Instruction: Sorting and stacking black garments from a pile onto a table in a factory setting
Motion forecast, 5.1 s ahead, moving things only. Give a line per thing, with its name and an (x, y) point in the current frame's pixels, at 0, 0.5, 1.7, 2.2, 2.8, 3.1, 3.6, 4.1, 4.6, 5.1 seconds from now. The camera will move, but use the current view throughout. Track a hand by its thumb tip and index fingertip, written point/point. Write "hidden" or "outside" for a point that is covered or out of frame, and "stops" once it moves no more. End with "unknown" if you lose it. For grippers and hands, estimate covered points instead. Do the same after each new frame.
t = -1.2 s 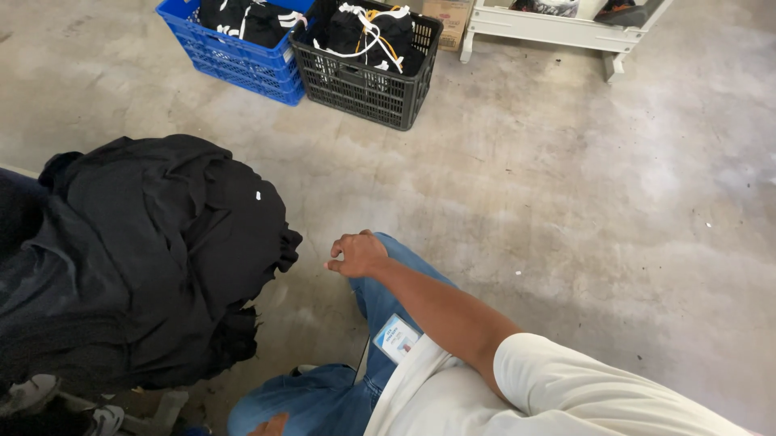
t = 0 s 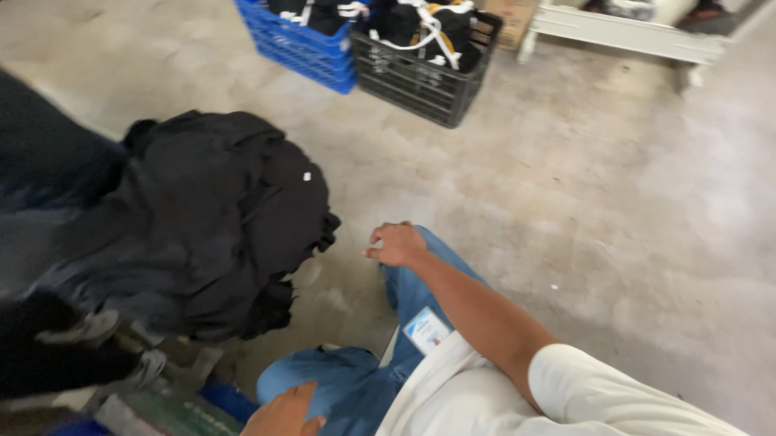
left hand: (321, 417)/(317, 388) (320, 422)/(318, 391) (322, 423)/(312, 391) (324, 422)/(314, 403) (323, 426)/(317, 394) (326, 424)/(315, 398) (327, 425)/(315, 400) (327, 421)/(315, 403) (327, 418)/(317, 399) (338, 417)/(325, 388)
right hand: (363, 253)/(372, 244) (359, 250)/(371, 246) (357, 250)/(370, 245) (358, 250)/(372, 245) (362, 251)/(374, 247) (369, 260)/(385, 242) stops

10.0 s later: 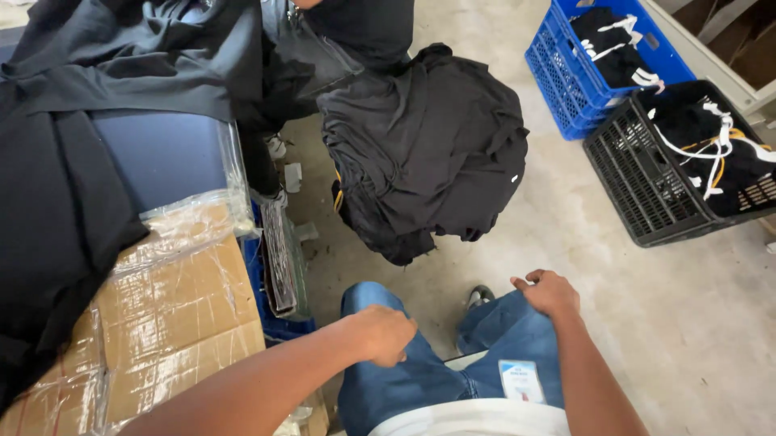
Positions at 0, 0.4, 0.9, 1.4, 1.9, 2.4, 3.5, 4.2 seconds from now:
left hand: (402, 362)/(406, 335) (402, 361)/(400, 336) (402, 359)/(400, 336) (395, 356)/(400, 333) (387, 354)/(396, 329) (398, 354)/(402, 327) (401, 357)/(405, 327) (404, 359)/(393, 344)

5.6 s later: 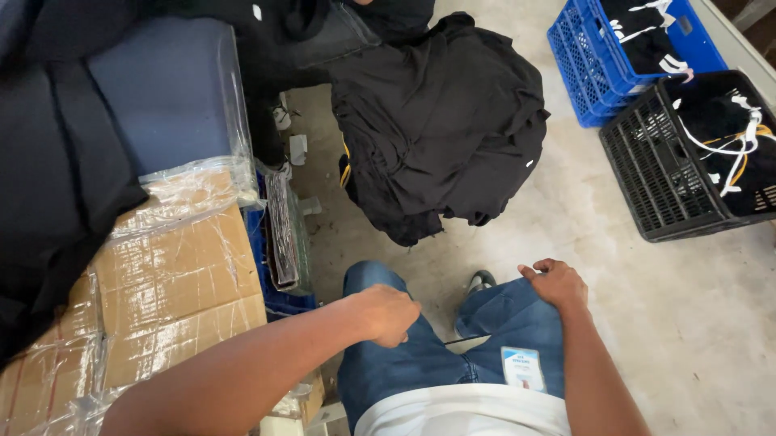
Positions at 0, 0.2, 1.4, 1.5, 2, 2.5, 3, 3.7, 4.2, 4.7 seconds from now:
left hand: (409, 337)/(407, 315) (408, 335)/(406, 314) (404, 337)/(400, 315) (404, 338)/(404, 313) (404, 335)/(402, 318) (385, 329)/(393, 310) (389, 333)/(394, 308) (403, 339)/(405, 314) stops

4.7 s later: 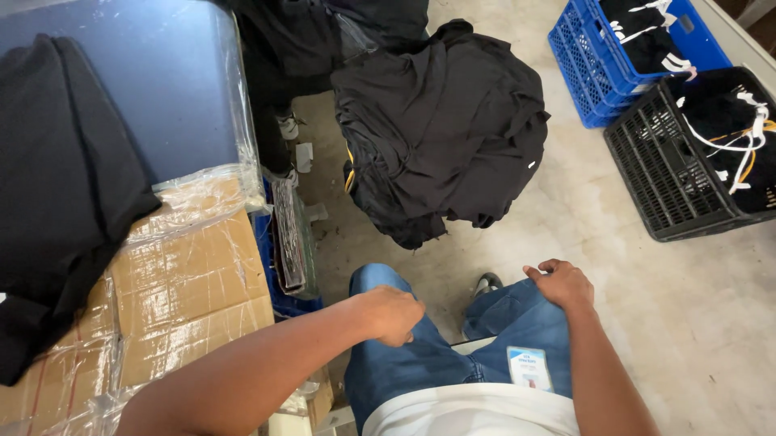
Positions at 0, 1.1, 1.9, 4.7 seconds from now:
left hand: (416, 334)/(406, 320) (406, 336)/(412, 335) (433, 350)/(446, 340) (417, 350)/(420, 335)
right hand: (527, 270)/(540, 270) (504, 267)/(524, 265) (460, 244)/(488, 226) (436, 221)/(458, 224)

